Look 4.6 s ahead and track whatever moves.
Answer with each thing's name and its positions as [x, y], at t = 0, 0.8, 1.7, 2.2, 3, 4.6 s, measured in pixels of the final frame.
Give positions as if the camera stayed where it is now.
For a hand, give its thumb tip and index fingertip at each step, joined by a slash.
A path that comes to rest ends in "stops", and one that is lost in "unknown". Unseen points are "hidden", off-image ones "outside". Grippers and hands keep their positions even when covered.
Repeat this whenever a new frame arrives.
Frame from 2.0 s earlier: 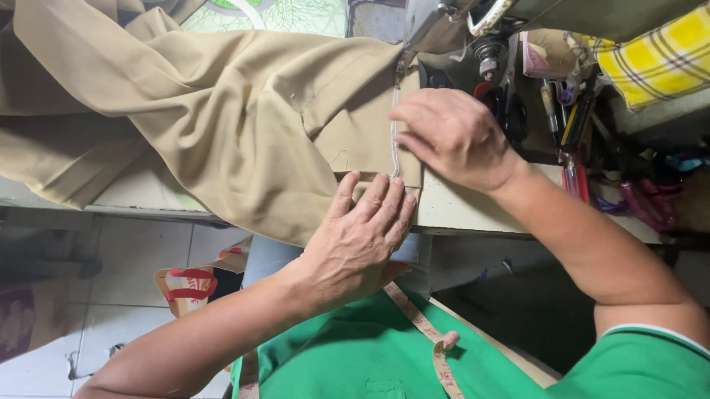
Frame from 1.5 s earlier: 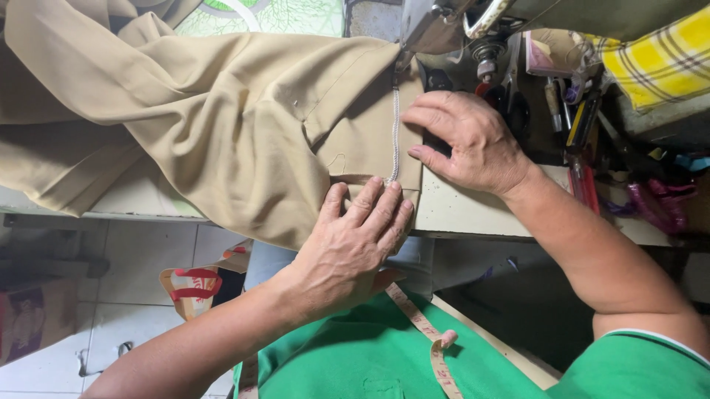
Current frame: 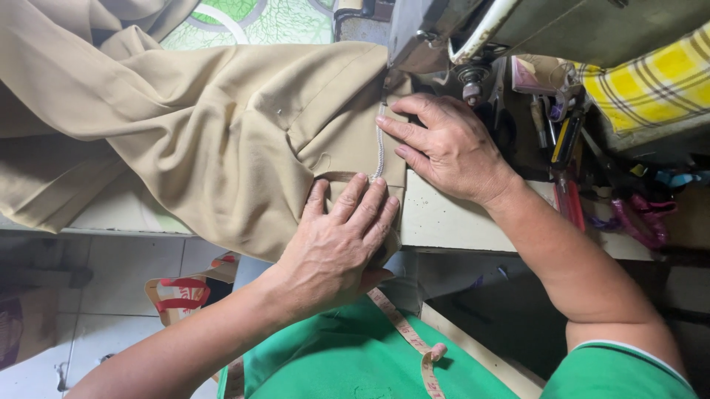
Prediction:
khaki trousers: [216, 131] [206, 124] [201, 114] [212, 112] [208, 107] [195, 99]
left hand: [384, 274]/[396, 200] [399, 260]/[397, 176] [414, 238]/[402, 148] [416, 222]/[402, 135] [412, 207]/[401, 119] [417, 205]/[401, 127]
right hand: [394, 144]/[382, 121] [395, 135]/[382, 112] [407, 130]/[386, 108] [408, 135]/[390, 106] [417, 141]/[394, 103] [420, 140]/[396, 95]

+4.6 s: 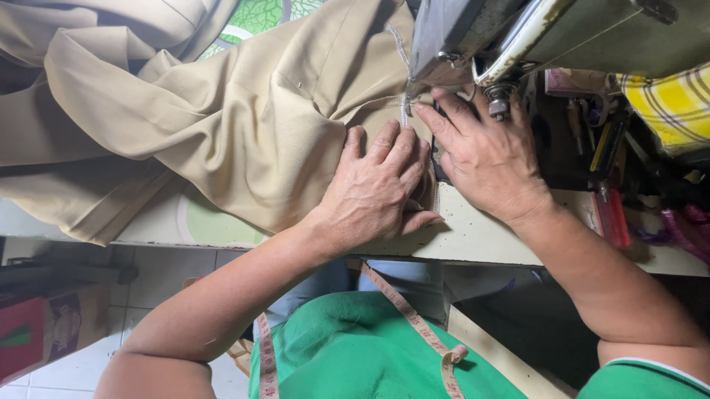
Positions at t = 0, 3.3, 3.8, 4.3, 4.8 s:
khaki trousers: [222, 120] [197, 148] [222, 132] [216, 154] [187, 164]
left hand: [439, 218]/[422, 139] outside [166, 94]/[169, 107] [190, 171]/[203, 155] [318, 128]/[311, 131]
right hand: [444, 149]/[418, 105] [318, 281]/[344, 276] [334, 280]/[348, 283] [338, 275]/[340, 292] [353, 278]/[358, 290]

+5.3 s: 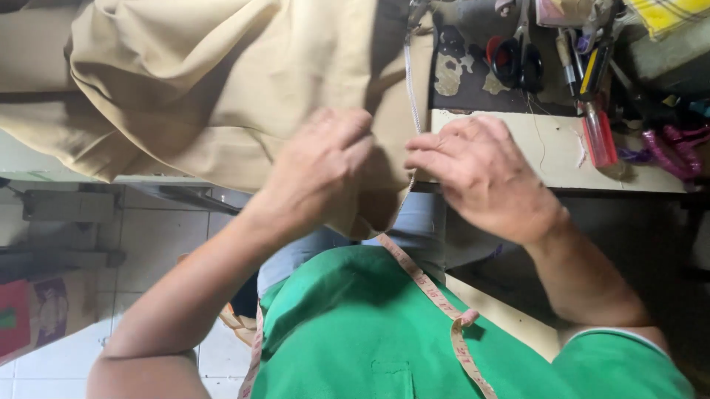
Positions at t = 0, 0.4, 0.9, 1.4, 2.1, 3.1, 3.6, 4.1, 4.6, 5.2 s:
khaki trousers: [216, 94] [215, 101] [218, 106] [220, 112] [226, 114] [219, 109] [218, 102] [202, 85] stops
left hand: [358, 173]/[360, 161] [400, 170]/[388, 164] [390, 177]/[396, 156] [400, 212]/[396, 178] [395, 215]/[408, 202] [382, 220]/[392, 189] [396, 203]/[406, 162] [387, 196]/[407, 164] [394, 188]/[404, 166] [411, 198]/[415, 179]
right hand: [444, 175]/[405, 157] [436, 127]/[426, 146] [414, 132]/[409, 145] [407, 133]/[409, 147] [414, 125]/[411, 149] [409, 157]/[399, 129] [408, 156]/[386, 118] [377, 131]/[345, 98] [364, 107]/[341, 80] [273, 117]/[261, 52]

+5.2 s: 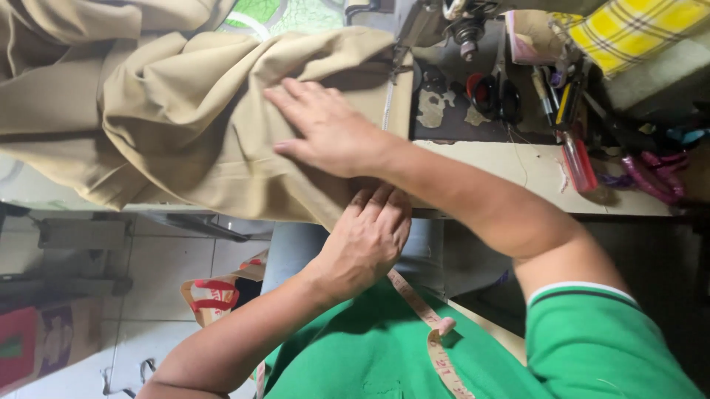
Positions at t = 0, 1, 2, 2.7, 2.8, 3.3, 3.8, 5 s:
khaki trousers: [211, 116] [207, 107] [202, 104] [207, 90] [206, 87] [215, 81] [221, 77] [192, 92]
left hand: [402, 219]/[406, 201] [413, 227]/[409, 196] [429, 230]/[416, 186] [437, 206]/[423, 162] [439, 201]/[423, 158] [437, 179]/[422, 137] [440, 166]/[423, 120] [360, 147]/[358, 110]
right hand: [274, 145]/[265, 89] [393, 158]/[391, 120] [401, 147]/[395, 109] [406, 121]/[400, 106] [407, 118]/[399, 102] [409, 113]/[401, 102] [416, 105]/[403, 94] [397, 98]/[386, 76]

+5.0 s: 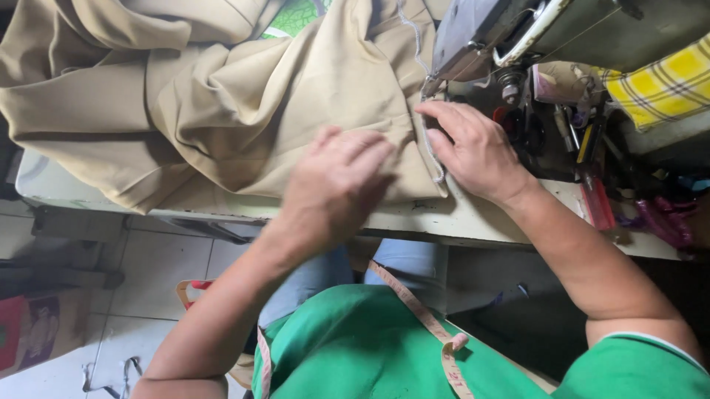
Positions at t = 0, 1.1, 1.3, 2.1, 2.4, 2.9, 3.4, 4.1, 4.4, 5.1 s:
khaki trousers: [233, 111] [235, 111] [238, 114] [228, 110] [228, 101] [216, 104] [220, 98] [226, 106] stops
black-handled scissors: [526, 120] [526, 120] [526, 120] [526, 120] [535, 123] hidden hidden [389, 211] [384, 195] [399, 182]
left hand: [392, 177]/[394, 142] [365, 174]/[361, 157] [365, 173]/[363, 152] [450, 183]/[460, 159] [546, 148]/[541, 157] [533, 113]/[543, 79] [537, 139]/[530, 118] [395, 234]/[409, 203] [387, 204]/[407, 187] [401, 188]/[417, 167]
right hand: [428, 131]/[419, 108] [391, 133]/[393, 124] [391, 145]/[394, 124] [401, 143]/[412, 143] [396, 134]/[409, 135] [407, 130]/[409, 128] [416, 133]/[420, 132] [422, 125]/[422, 129] [421, 121]/[422, 127] [417, 126]/[420, 127]

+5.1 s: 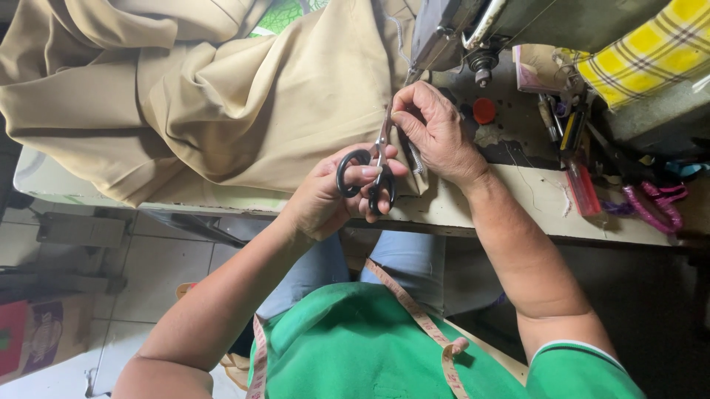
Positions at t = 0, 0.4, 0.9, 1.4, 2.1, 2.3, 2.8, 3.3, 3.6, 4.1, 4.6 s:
khaki trousers: [211, 105] [211, 105] [211, 105] [211, 105] [213, 106] [208, 100] [232, 75] [228, 131] [236, 135] [237, 127] [249, 137]
black-handled scissors: [375, 164] [369, 189] [471, 184] [548, 166] [530, 162] stops
left hand: [376, 169]/[394, 151] [375, 216]/[390, 186] [459, 195]/[480, 163] [552, 153]/[542, 164] [386, 90]/[388, 99] [384, 81]/[380, 82] [321, 198]/[311, 221] [328, 146]/[324, 142] [292, 166]/[288, 114] [297, 141]/[290, 137] [378, 181]/[367, 157]
right hand: [393, 110]/[397, 112] [454, 150]/[455, 148] [524, 155]/[531, 156] [590, 274]/[592, 269] [516, 269]/[515, 250] [477, 237]/[481, 213] [361, 225]/[383, 222] [385, 274]/[384, 259] [377, 254]/[369, 253] [358, 280]/[355, 258] [434, 177]/[433, 186]

